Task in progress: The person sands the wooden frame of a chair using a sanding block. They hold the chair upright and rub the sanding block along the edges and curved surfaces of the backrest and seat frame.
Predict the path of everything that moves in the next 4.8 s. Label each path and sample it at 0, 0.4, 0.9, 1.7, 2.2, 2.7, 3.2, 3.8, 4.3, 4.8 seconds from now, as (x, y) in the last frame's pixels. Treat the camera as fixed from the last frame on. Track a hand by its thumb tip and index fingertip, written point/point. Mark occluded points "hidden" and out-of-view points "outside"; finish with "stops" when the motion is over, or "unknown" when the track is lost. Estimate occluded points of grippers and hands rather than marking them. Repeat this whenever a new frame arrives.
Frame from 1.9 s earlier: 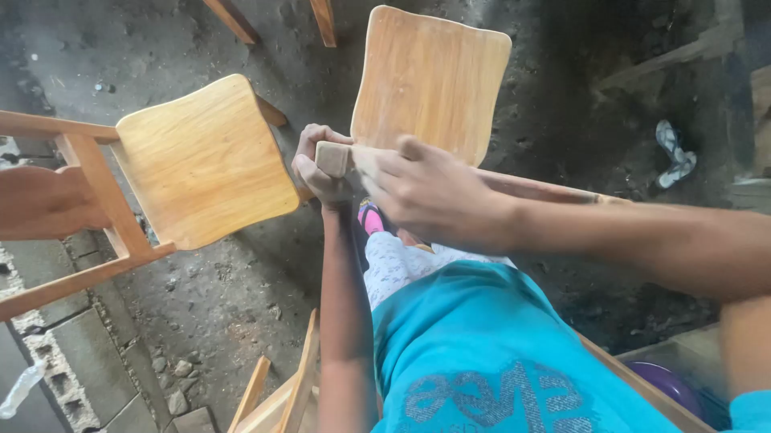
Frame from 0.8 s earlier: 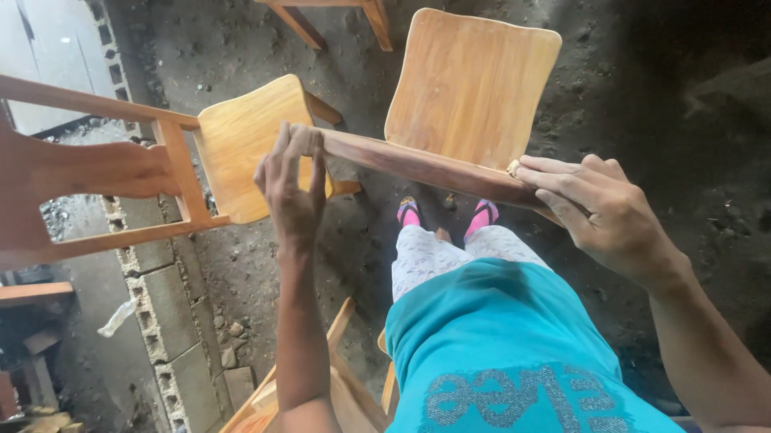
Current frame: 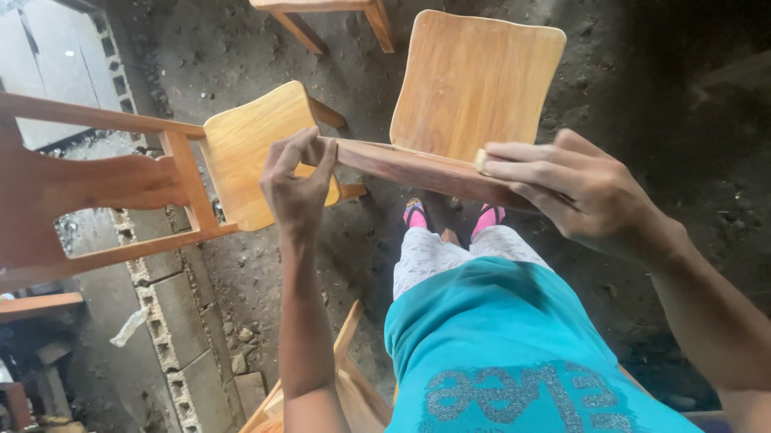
folded piece of sandpaper: (482, 160) (366, 160) (322, 150) (356, 145) (314, 137) (613, 180) (642, 174) (580, 141) (572, 175) (582, 210)
left hand: (333, 146)/(314, 127) (288, 149)/(315, 128) (287, 139)/(326, 144) (281, 139)/(320, 139) (324, 145)/(331, 140) (429, 188)/(388, 155) (574, 212)/(513, 150) (566, 202)/(497, 159) (631, 201)/(518, 206) (573, 194)/(547, 199)
right hand: (515, 192)/(489, 169) (406, 185)/(365, 171) (335, 146)/(353, 155) (372, 146)/(376, 158) (322, 163)/(326, 164) (662, 216)/(626, 187) (693, 197)/(661, 180) (632, 131)/(595, 144) (610, 172)/(568, 162) (597, 188)/(581, 216)

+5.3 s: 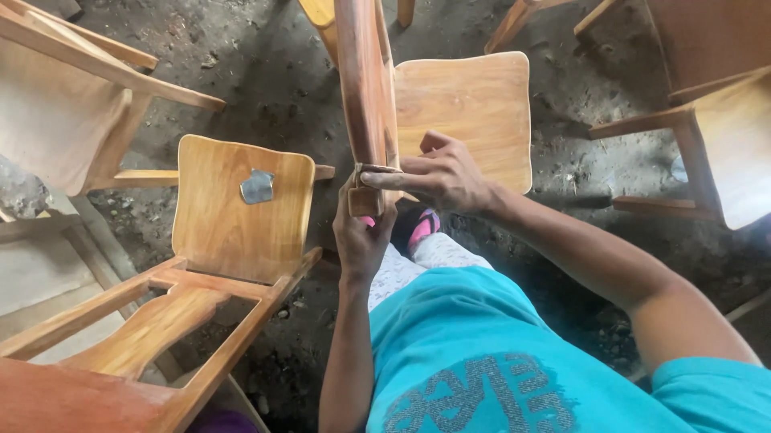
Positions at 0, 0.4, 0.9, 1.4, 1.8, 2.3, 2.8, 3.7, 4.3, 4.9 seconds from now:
folded piece of sandpaper: (373, 174) (358, 164) (401, 164) (363, 172) (359, 170) (407, 170) (380, 171) (374, 167) (397, 170) (404, 207)
left hand: (384, 194)/(368, 173) (383, 198)/(363, 178) (387, 192)/(361, 170) (388, 197)/(358, 172) (387, 193)/(361, 174) (388, 190)/(360, 171) (389, 191)/(365, 169) (392, 194)/(359, 170) (395, 196)/(364, 171) (404, 217)/(399, 206)
right hand: (396, 181)/(378, 185) (378, 178)/(350, 178) (412, 186)/(401, 183) (372, 182)/(388, 175) (364, 188)/(389, 184) (410, 178)/(429, 186) (381, 183)/(403, 182) (374, 176)/(391, 186) (396, 176)/(403, 191) (412, 216)/(404, 216)

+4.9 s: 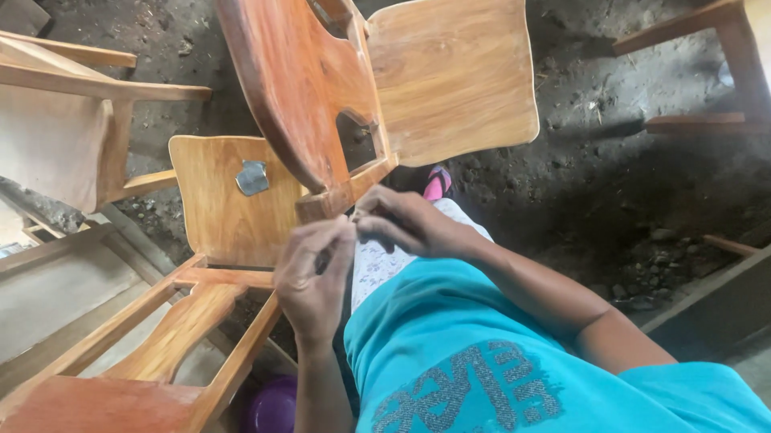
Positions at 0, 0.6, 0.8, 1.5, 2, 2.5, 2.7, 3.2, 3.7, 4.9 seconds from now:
folded piece of sandpaper: (353, 219) (325, 177) (314, 169) (323, 178) (309, 177) (297, 171) (308, 182) (297, 168) (300, 181) (306, 173)
left hand: (353, 231)/(345, 221) (290, 200)/(302, 174) (291, 197)/(309, 175) (293, 195)/(301, 164) (289, 197)/(288, 166) (290, 199)/(290, 168) (290, 197)/(291, 165) (287, 202)/(286, 166) (289, 197)/(286, 167) (296, 188)/(290, 167)
right hand: (363, 227)/(358, 226) (311, 177)/(345, 184) (302, 171)/(341, 179) (317, 174)/(354, 180) (297, 171)/(335, 186) (289, 162)/(327, 172) (298, 177)/(338, 181) (287, 162)/(330, 174) (288, 174)/(331, 178) (296, 165)/(334, 176)

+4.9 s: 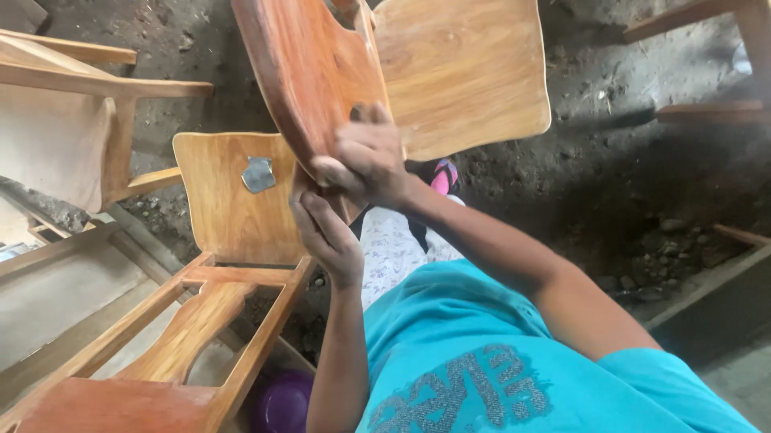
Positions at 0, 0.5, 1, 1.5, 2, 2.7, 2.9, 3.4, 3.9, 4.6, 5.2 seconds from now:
folded piece of sandpaper: (323, 171) (328, 173) (328, 173) (311, 167) (294, 169) (280, 121) (314, 175) (370, 158) (320, 196) (323, 179) (333, 180)
left hand: (311, 187)/(305, 165) (313, 189)/(301, 171) (308, 192)/(302, 165) (304, 193)/(301, 161) (304, 197)/(292, 168) (305, 196)/(292, 166) (296, 203)/(300, 168) (310, 191)/(308, 165) (340, 220)/(308, 194) (312, 190)/(299, 183) (368, 207)/(323, 160)
right hand: (314, 163)/(352, 174) (319, 162)/(351, 175) (312, 165)/(352, 179) (298, 158)/(344, 164) (276, 163)/(331, 167) (269, 112)/(317, 122) (299, 168)/(346, 172) (369, 154)/(361, 157) (325, 196)/(336, 195) (345, 187)/(354, 172) (351, 189)/(372, 186)

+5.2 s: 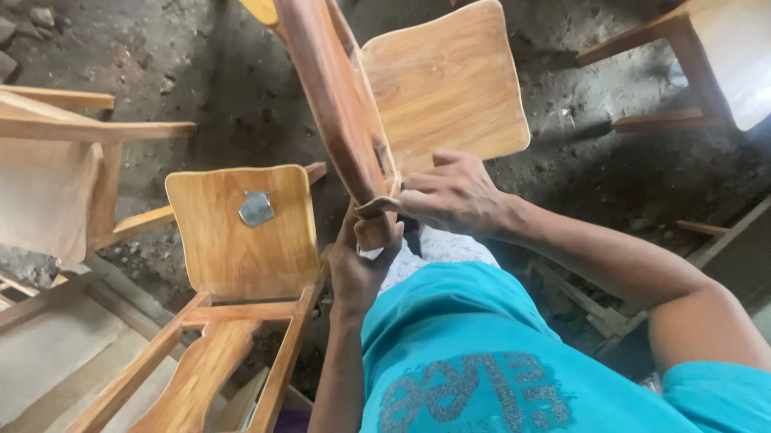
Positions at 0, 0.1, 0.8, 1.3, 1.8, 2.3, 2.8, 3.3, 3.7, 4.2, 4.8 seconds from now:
folded piece of sandpaper: (378, 204) (362, 215) (375, 208) (375, 202) (383, 197) (354, 203) (388, 196) (371, 202) (378, 200) (349, 169) (330, 126)
left hand: (405, 227)/(362, 188) (405, 240)/(362, 191) (350, 222)/(342, 219) (353, 214)/(339, 218) (361, 214)/(348, 216) (329, 209)/(317, 208) (364, 213)/(352, 217) (365, 221)/(344, 201) (355, 199)/(343, 210) (324, 171)/(330, 178) (294, 126)/(313, 146)
right hand: (398, 212)/(412, 208) (388, 225)/(396, 218) (397, 207)/(401, 201) (396, 203)/(404, 199) (404, 193)/(421, 193) (379, 210)/(396, 207) (410, 193)/(425, 199) (388, 205)/(395, 193) (387, 204)/(402, 200) (369, 173)/(388, 167) (340, 122)/(360, 129)

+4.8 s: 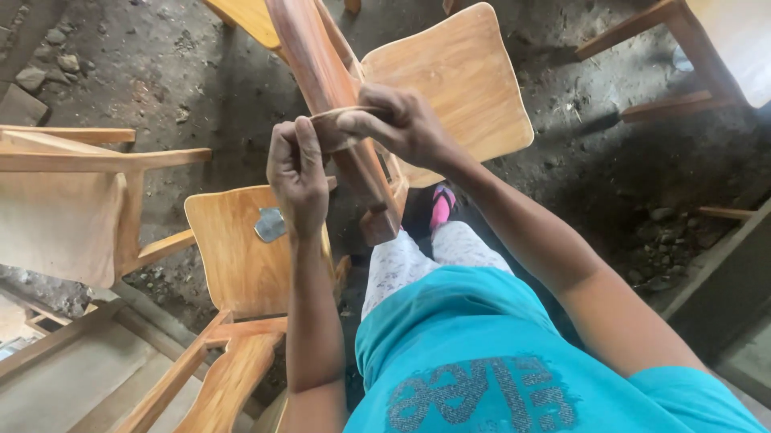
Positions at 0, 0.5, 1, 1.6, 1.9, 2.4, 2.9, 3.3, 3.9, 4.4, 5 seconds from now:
folded piece of sandpaper: (334, 126) (333, 132) (407, 148) (388, 202) (388, 204) (420, 182) (383, 208) (368, 210) (410, 184) (367, 217) (411, 185)
left hand: (300, 127)/(318, 146) (300, 131)/(318, 144) (379, 234)/(336, 192) (402, 220)/(362, 179) (402, 220)/(352, 177) (404, 207)/(343, 167) (405, 219)/(344, 166) (406, 226)/(332, 169) (409, 218)/(333, 180) (411, 215)/(330, 180) (403, 219)/(330, 185)
right hand: (343, 122)/(362, 128) (348, 123)/(370, 131) (430, 144)/(416, 137) (402, 204)/(398, 200) (401, 203)/(403, 201) (434, 185)/(438, 174) (408, 210)/(381, 214) (399, 207)/(372, 213) (448, 187)/(427, 191) (399, 211)/(366, 221) (452, 182)/(430, 191)

